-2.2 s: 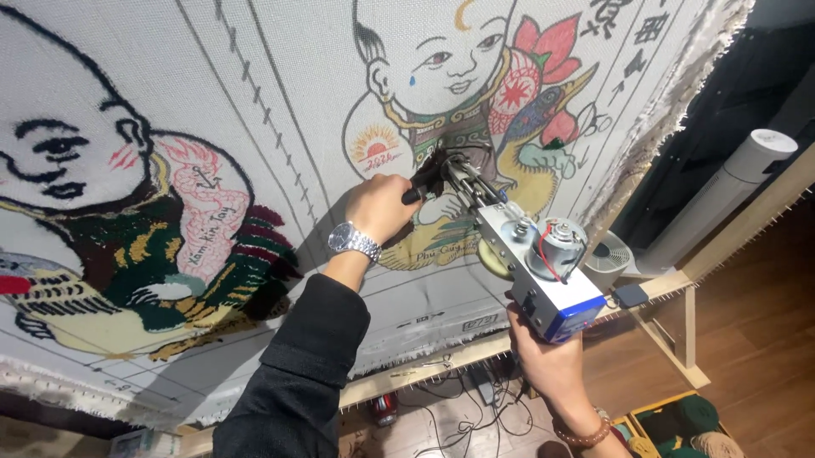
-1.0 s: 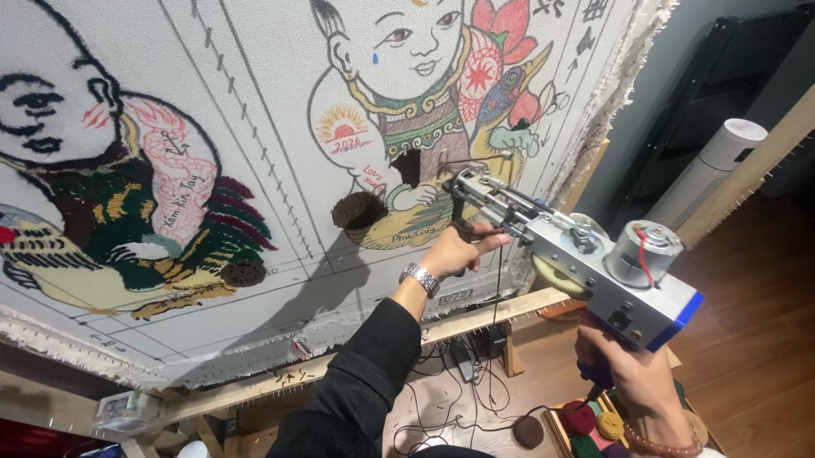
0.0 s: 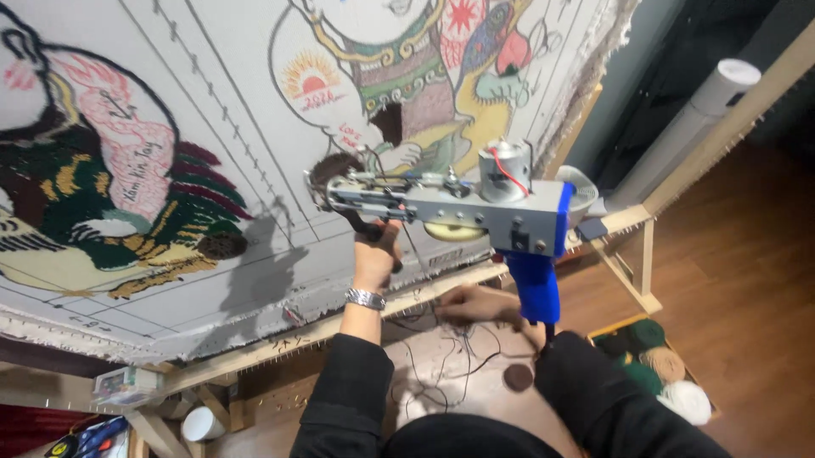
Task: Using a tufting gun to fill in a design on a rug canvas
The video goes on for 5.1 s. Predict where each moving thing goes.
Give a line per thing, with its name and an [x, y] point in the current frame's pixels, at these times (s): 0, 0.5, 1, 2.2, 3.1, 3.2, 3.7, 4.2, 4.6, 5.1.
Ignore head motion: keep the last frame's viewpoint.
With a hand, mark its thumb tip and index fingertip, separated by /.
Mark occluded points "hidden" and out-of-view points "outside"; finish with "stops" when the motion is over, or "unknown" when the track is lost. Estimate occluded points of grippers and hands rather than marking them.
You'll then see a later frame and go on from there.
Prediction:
silver and blue tufting gun: [471, 214] [394, 200] [432, 231] [463, 211] [516, 208] [517, 208] [536, 208] [535, 223] [522, 221] [519, 218]
dark brown yarn strand: [439, 305] [540, 269] [539, 177] [445, 352] [429, 276] [427, 274] [436, 263] [435, 250] stops
left hand: [396, 219]/[393, 235] [338, 217]/[337, 229] [370, 236]/[373, 241] [393, 223]/[400, 223] [440, 234]/[437, 231] [440, 234]/[437, 231] [454, 227]/[440, 212] [443, 216]/[429, 200] [433, 217]/[420, 201] [432, 214]/[417, 198]
right hand: [441, 314]/[444, 316] [628, 284]/[631, 291] [544, 116]/[533, 110] [500, 262]/[492, 250] [527, 242]/[536, 251] [529, 244]/[538, 253] [547, 257]/[549, 255] [522, 266]/[524, 288] [512, 264]/[513, 279] [508, 262]/[508, 267]

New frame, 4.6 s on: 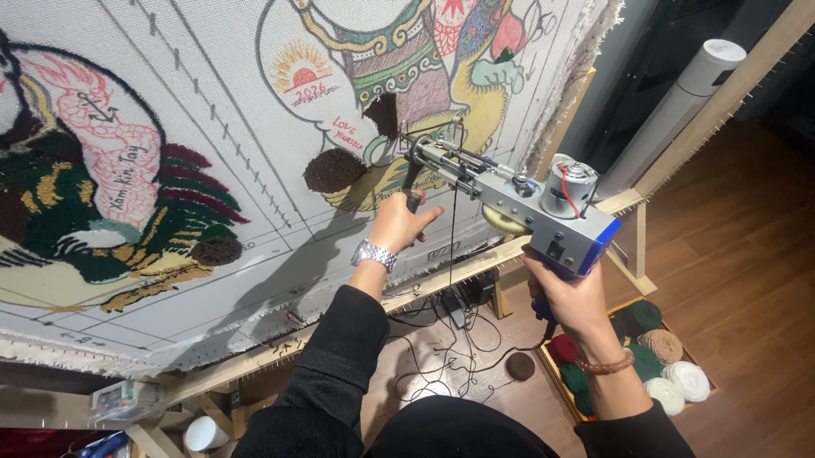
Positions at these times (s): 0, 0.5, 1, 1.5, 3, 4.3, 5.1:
silver and blue tufting gun: [530, 211] [526, 207] [515, 196] [478, 198] [459, 184] [461, 169] [466, 161]
left hand: [436, 211]/[420, 196] [435, 208]/[418, 193] [427, 200]/[413, 187] [392, 168]/[381, 188] [358, 137]/[347, 155] [344, 125]/[335, 134] [348, 114]/[332, 126]
right hand: [525, 255]/[527, 271] [520, 254]/[520, 259] [511, 236]/[511, 243] [471, 249]/[490, 220] [447, 231]/[456, 210] [445, 216]/[453, 193] [448, 215]/[454, 196]

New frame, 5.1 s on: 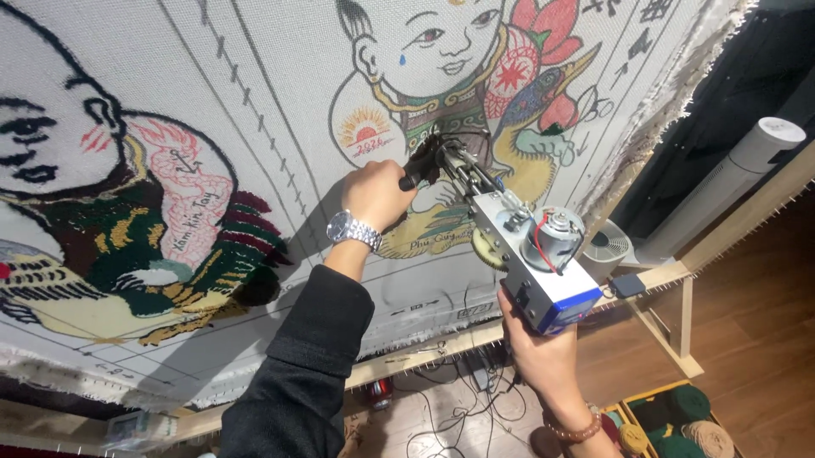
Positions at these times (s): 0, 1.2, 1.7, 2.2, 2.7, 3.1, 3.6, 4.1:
silver and blue tufting gun: [522, 249] [645, 319] [613, 318] [589, 302] [575, 290] [583, 291] [589, 294] [578, 285]
dark brown yarn strand: [466, 299] [536, 338] [516, 344] [495, 333] [486, 321] stops
left hand: [404, 189]/[390, 201] [547, 278]/[536, 271] [529, 292]/[520, 294] [515, 291]/[508, 292] [507, 278]/[498, 281] [508, 271]/[504, 271] [509, 279]/[507, 273] [507, 274]/[504, 265]
right hand: [502, 306]/[508, 284] [634, 380]/[653, 403] [607, 383]/[618, 389] [581, 360]/[594, 367] [566, 343]/[576, 352] [576, 342]/[590, 346] [580, 344]/[596, 359] [572, 337]/[582, 348]

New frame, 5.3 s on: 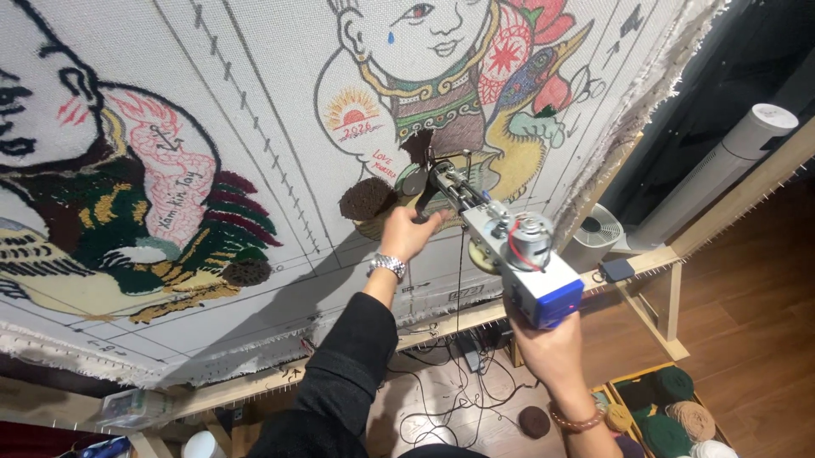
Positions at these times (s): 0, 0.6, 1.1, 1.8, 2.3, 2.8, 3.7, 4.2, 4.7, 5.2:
silver and blue tufting gun: [509, 248] [504, 243] [501, 239] [505, 229] [507, 228] [507, 224] [514, 215] [518, 213] [561, 232] [611, 270]
dark brown yarn strand: [460, 286] [460, 286] [460, 286] [460, 286] [460, 286] [460, 286] [460, 286] [460, 286] [484, 254] [521, 290]
left hand: [449, 212]/[420, 229] [411, 196]/[395, 191] [410, 187]/[391, 182] [408, 177]/[388, 179] [405, 169]/[387, 183] [412, 170]/[394, 169] [410, 157]/[392, 175] [407, 150]/[388, 168] [478, 200]/[462, 189] [523, 234]/[516, 222]
right hand: [504, 308]/[528, 270] [491, 290]/[494, 276] [485, 283]/[494, 264] [486, 278]/[501, 255] [494, 280]/[507, 256] [499, 285]/[509, 267] [500, 276]/[510, 258] [502, 269]/[516, 247] [546, 288]/[553, 292] [593, 323]/[605, 322]

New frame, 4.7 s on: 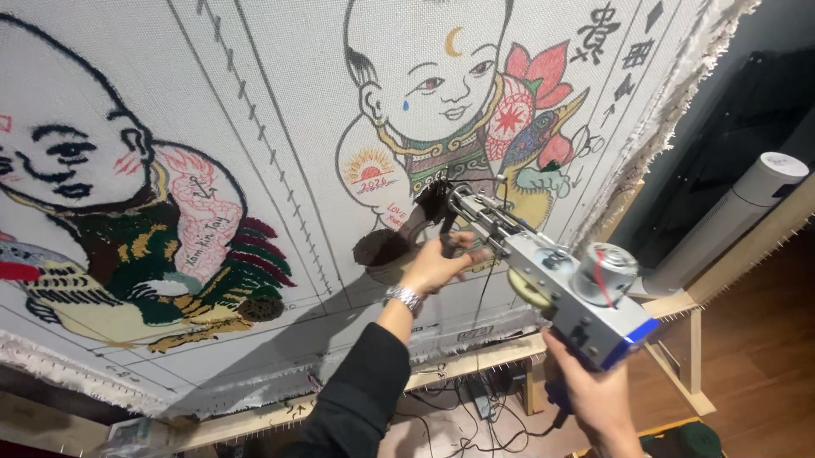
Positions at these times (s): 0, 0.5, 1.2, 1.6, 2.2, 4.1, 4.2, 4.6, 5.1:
silver and blue tufting gun: [560, 282] [610, 323] [616, 335] [598, 328] [572, 322] [508, 280] stops
dark brown yarn strand: [481, 305] [519, 346] [524, 366] [499, 357] [486, 350] [464, 308] stops
left hand: [481, 248]/[468, 237] [524, 283]/[519, 270] [534, 295]/[525, 298] [517, 305]/[510, 306] [508, 301]/[499, 292] [416, 233]/[402, 231] [415, 230]/[400, 239] [413, 229]/[399, 240] [410, 224]/[398, 232]
right hand: [546, 339]/[553, 343] [593, 377]/[605, 376] [601, 390]/[614, 406] [585, 384]/[603, 409] [564, 376]/[576, 393] [526, 335]/[498, 319] [488, 334]/[503, 315] [487, 332]/[500, 313] [489, 323]/[501, 305]

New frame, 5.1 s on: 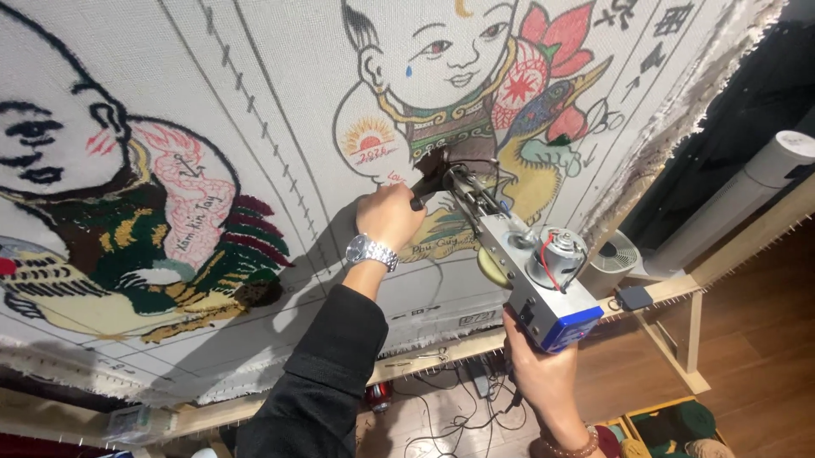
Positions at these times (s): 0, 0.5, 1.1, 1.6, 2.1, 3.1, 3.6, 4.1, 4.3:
silver and blue tufting gun: [527, 263] [532, 262] [535, 254] [553, 264] [627, 310] [618, 320] [597, 313] [585, 307] [582, 302]
dark brown yarn strand: [497, 312] [497, 312] [497, 312] [497, 312] [501, 327] [519, 346] [499, 336] stops
left hand: [417, 208]/[404, 217] [421, 204]/[406, 208] [421, 184]/[404, 204] [452, 207]/[422, 227] [539, 262]/[524, 277] [534, 291]/[525, 289] [517, 279]/[504, 269] stops
right hand: [506, 316]/[517, 296] [509, 316]/[524, 293] [513, 306]/[528, 287] [532, 325]/[537, 319] [609, 369]/[630, 393] [604, 381]/[622, 404] [585, 377]/[604, 387] [576, 368]/[588, 374] [573, 363]/[586, 370]

